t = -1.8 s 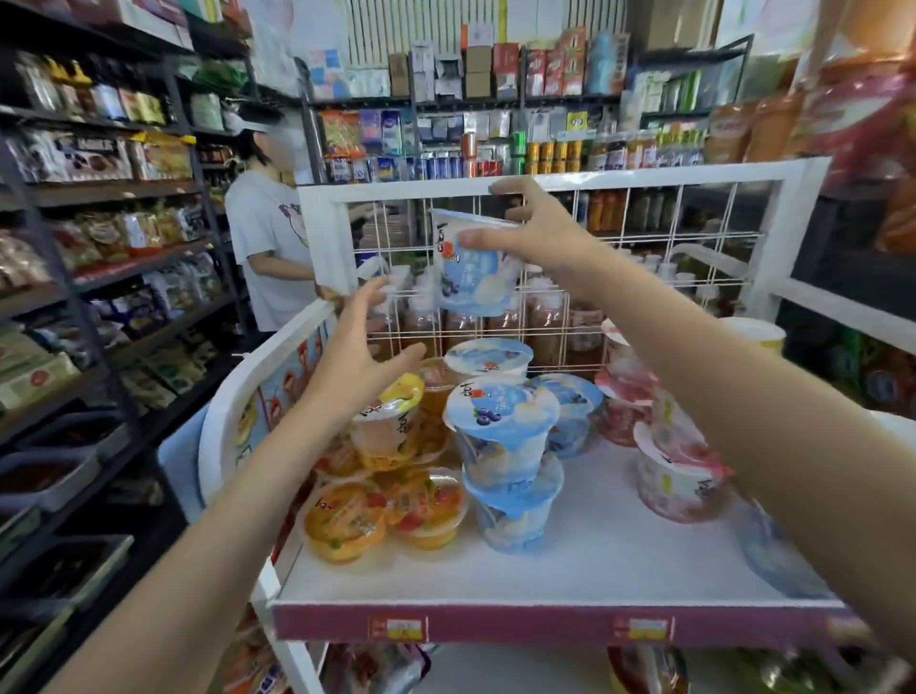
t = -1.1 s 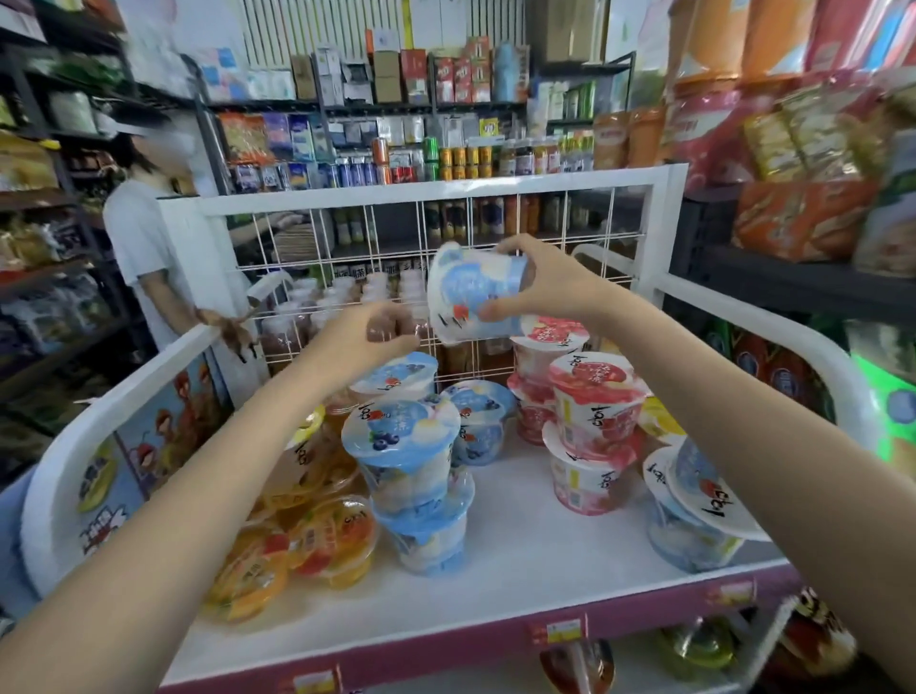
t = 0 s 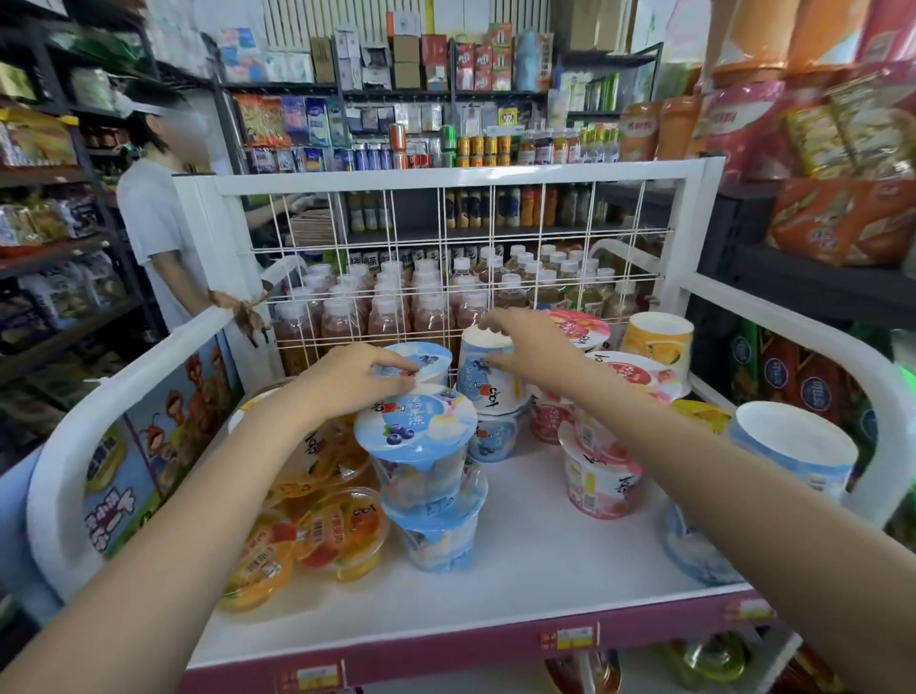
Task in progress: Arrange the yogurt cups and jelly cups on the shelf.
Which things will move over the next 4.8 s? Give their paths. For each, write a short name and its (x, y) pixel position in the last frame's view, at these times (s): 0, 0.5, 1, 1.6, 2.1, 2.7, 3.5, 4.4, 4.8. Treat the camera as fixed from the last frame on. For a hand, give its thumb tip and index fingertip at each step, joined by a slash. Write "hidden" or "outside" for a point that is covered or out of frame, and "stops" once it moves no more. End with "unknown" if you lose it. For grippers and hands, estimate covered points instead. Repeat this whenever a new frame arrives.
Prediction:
blue blueberry yogurt cup: (417, 446) (431, 439) (533, 457) (528, 525) (543, 509) stops
blue blueberry yogurt cup: (415, 366) (401, 371) (418, 396) (422, 384) (422, 384) (422, 384) (422, 384) (433, 367) (415, 369)
left hand: (419, 375)/(424, 365) (363, 413)/(374, 383) (414, 382)/(412, 370) (375, 468)/(399, 375) (353, 443)/(395, 371) (379, 426)/(408, 357) (390, 421)/(414, 355) (406, 353)/(414, 351) (366, 341)/(368, 341)
right hand: (477, 354)/(476, 321) (410, 462)/(429, 367) (502, 497)/(525, 381) (453, 527)/(463, 443) (503, 427)/(474, 359) (510, 413)/(480, 352) (436, 409)/(442, 341) (442, 385)/(468, 309) (410, 411)/(430, 323)

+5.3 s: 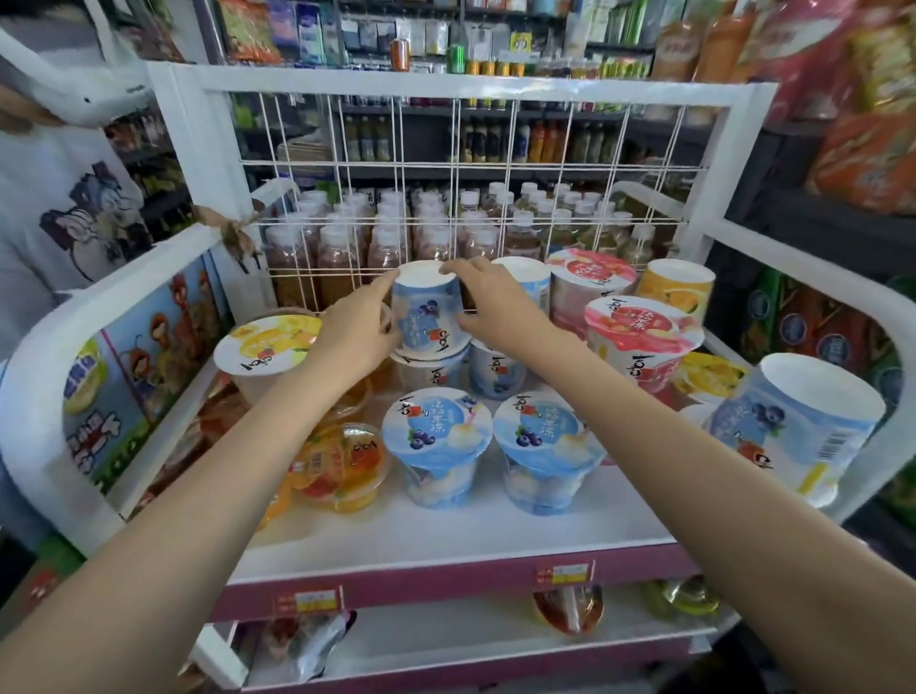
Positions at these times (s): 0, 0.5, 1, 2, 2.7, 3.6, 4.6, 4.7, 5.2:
pink peach yogurt cup: (640, 341) (640, 341) (640, 341) (640, 341) (640, 341) (640, 341) (628, 309) (633, 304) (615, 361)
left hand: (405, 326)/(401, 262) (409, 370)/(439, 277) (410, 364)/(433, 273) (505, 305)/(501, 224) (559, 297)/(572, 222) (529, 308)/(536, 271) (602, 363)/(591, 272) (620, 346)/(597, 270) (644, 349)/(623, 287)
right hand: (460, 313)/(442, 268) (535, 329)/(490, 260) (540, 311)/(498, 259) (566, 252)/(567, 207) (575, 294)/(585, 233) (587, 281)/(586, 241) (626, 290)/(658, 248) (642, 275)/(667, 258) (720, 290)/(714, 274)

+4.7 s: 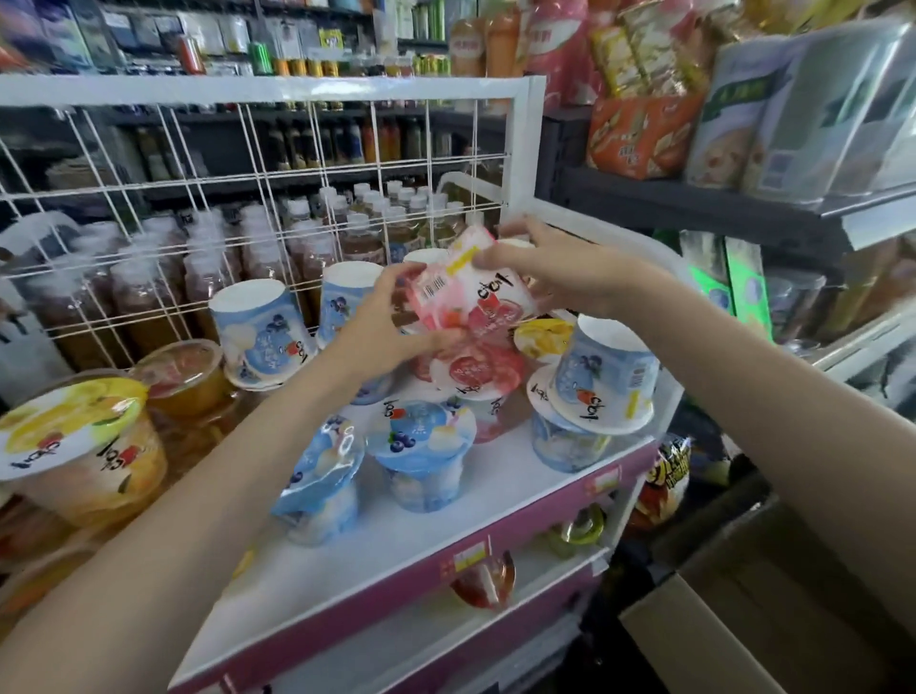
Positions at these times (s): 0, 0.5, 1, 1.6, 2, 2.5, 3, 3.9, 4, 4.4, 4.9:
blue blueberry yogurt cup: (422, 449) (422, 449) (422, 449) (422, 449) (417, 463) (379, 418) (395, 434) (380, 464) stops
blue blueberry yogurt cup: (318, 479) (318, 479) (318, 479) (323, 492) (316, 489) (284, 454) (257, 503) stops
pink peach yogurt cup: (467, 291) (466, 346) (482, 336) (473, 338) stops
blue blueberry yogurt cup: (605, 373) (605, 373) (612, 376) (586, 381) (586, 381) (586, 381) (586, 381) (478, 501) (475, 501) (440, 457) (240, 418)
left hand: (464, 332)/(430, 263) (489, 329)/(459, 275) (493, 333)/(471, 290) (375, 469)/(363, 394) (343, 505)/(314, 402) (332, 441)/(272, 381) (416, 426)/(404, 375) (464, 485)/(449, 409) (451, 482)/(439, 417) (422, 434)/(410, 398) (256, 451)/(219, 384)
right hand: (466, 262)/(490, 241) (534, 264)/(528, 250) (577, 391)/(566, 311) (428, 462)/(421, 388) (428, 490)/(373, 407) (379, 436)/(376, 372) (522, 358)/(541, 320) (462, 509)/(454, 417) (477, 520)/(446, 411) (445, 439)/(474, 341) (293, 442)/(315, 347)

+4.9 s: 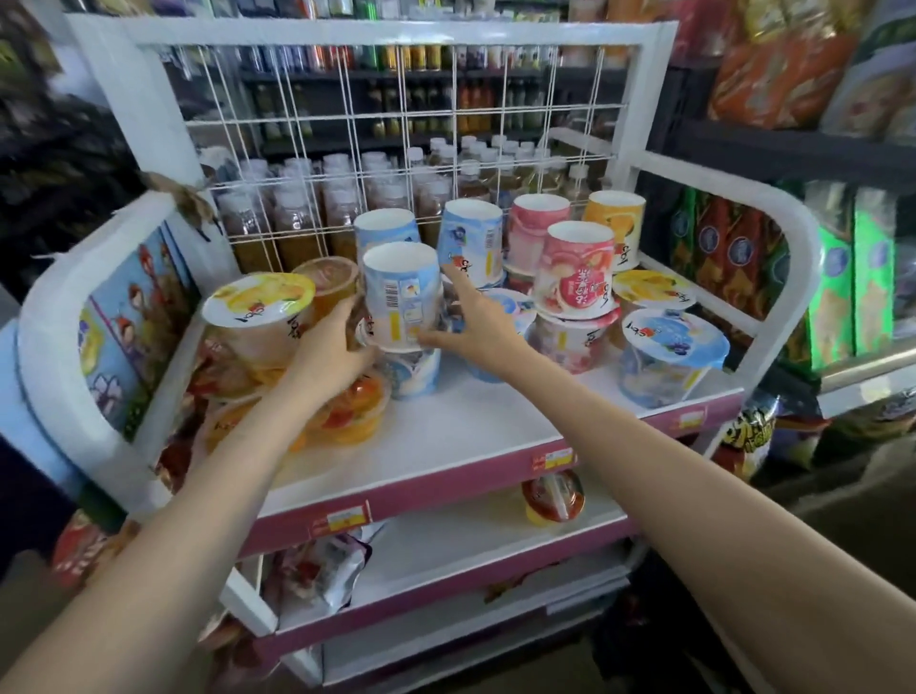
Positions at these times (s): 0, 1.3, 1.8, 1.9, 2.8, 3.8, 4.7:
blue blueberry yogurt cup: (668, 356) (658, 347) (502, 258) (495, 262) (497, 276) (501, 275) (493, 276)
yellow orange-fruit yogurt cup: (263, 321) (263, 321) (263, 321) (263, 321) (263, 321) (263, 321) (419, 317)
left hand: (392, 339)/(365, 284) (546, 375)/(533, 305) (514, 274)/(495, 188) (508, 280)/(500, 201) (490, 349)/(512, 262) (487, 323)/(498, 256) (452, 335)/(382, 264)
right hand: (418, 337)/(439, 264) (625, 340)/(672, 299) (600, 243)/(605, 227) (615, 254)/(626, 235) (567, 313)/(595, 238) (563, 314)/(586, 218) (465, 311)/(445, 315)

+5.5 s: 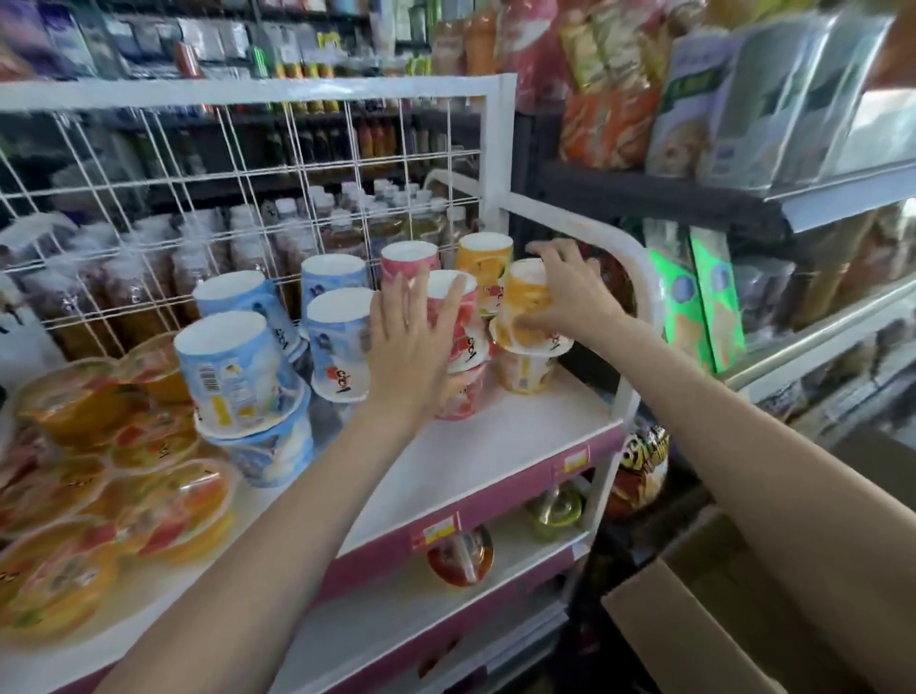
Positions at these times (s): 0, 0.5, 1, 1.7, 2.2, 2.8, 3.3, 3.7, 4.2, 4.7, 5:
blue blueberry yogurt cup: (334, 276) (334, 276) (334, 276) (334, 276) (334, 276) (334, 276) (334, 276) (326, 294) (326, 293) (331, 286) (331, 286)
blue blueberry yogurt cup: (262, 445) (262, 445) (262, 445) (262, 445) (262, 445) (278, 445) (282, 444) (265, 442) stops
blue blueberry yogurt cup: (233, 372) (233, 372) (233, 372) (233, 372) (233, 372) (245, 368) (264, 363) (263, 371) (263, 371) (264, 363) (255, 367)
blue blueberry yogurt cup: (343, 341) (343, 341) (343, 341) (343, 341) (343, 341) (352, 343) (365, 337) (370, 345) (370, 345) (349, 347) (351, 341)
left hand: (462, 366)/(453, 272) (437, 380)/(446, 290) (448, 379)/(451, 284) (442, 374)/(446, 290) (461, 378)/(451, 293) (271, 441)/(204, 336) (283, 432)/(216, 329) (244, 290)/(206, 250) (253, 280)/(249, 288) (289, 378)/(275, 313) (211, 458)/(174, 377)
right hand: (516, 318)/(531, 247) (547, 334)/(532, 265) (551, 350)/(526, 265) (533, 345)/(517, 260) (532, 347)/(522, 258) (365, 399)/(327, 307) (381, 400)/(348, 312) (302, 293)/(312, 260) (321, 285)/(309, 260) (318, 354)/(301, 295) (319, 394)/(300, 317)

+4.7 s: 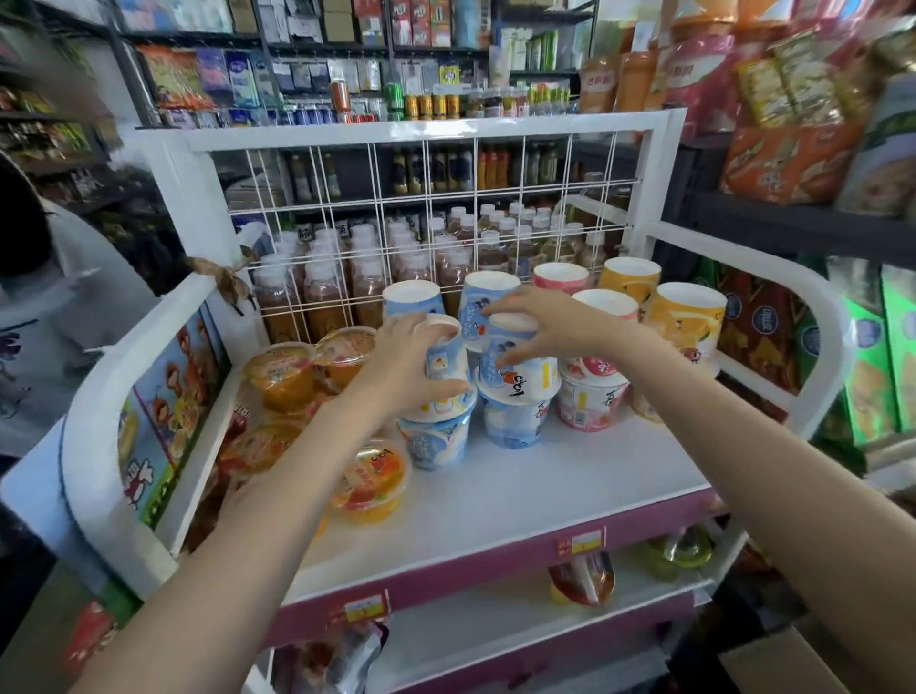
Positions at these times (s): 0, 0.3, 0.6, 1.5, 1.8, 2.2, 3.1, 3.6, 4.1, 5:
clear orange jelly cup: (368, 481) (368, 481) (362, 489) (433, 506) stops
clear orange jelly cup: (346, 356) (346, 356) (346, 356) (346, 356) (346, 356) (346, 356) (342, 357) (344, 356) (342, 370) (341, 377)
clear orange jelly cup: (262, 446) (262, 446) (262, 446) (271, 443) (289, 445) (290, 449) (309, 448) stops
left hand: (468, 379)/(457, 321) (408, 440)/(384, 367) (331, 536)/(321, 450) (316, 439)/(312, 417) (323, 438)/(320, 419) (307, 451)/(322, 426) (296, 388)/(288, 349) (297, 381)/(281, 351) (299, 389)/(264, 356) (318, 395)/(267, 344)
right hand: (493, 362)/(477, 308) (489, 398)/(482, 327) (371, 530)/(361, 460) (351, 435)/(331, 427) (380, 437)/(359, 435) (373, 441)/(353, 439) (343, 408)/(336, 347) (334, 378)/(338, 343) (341, 398)/(347, 355) (340, 413)/(332, 379)

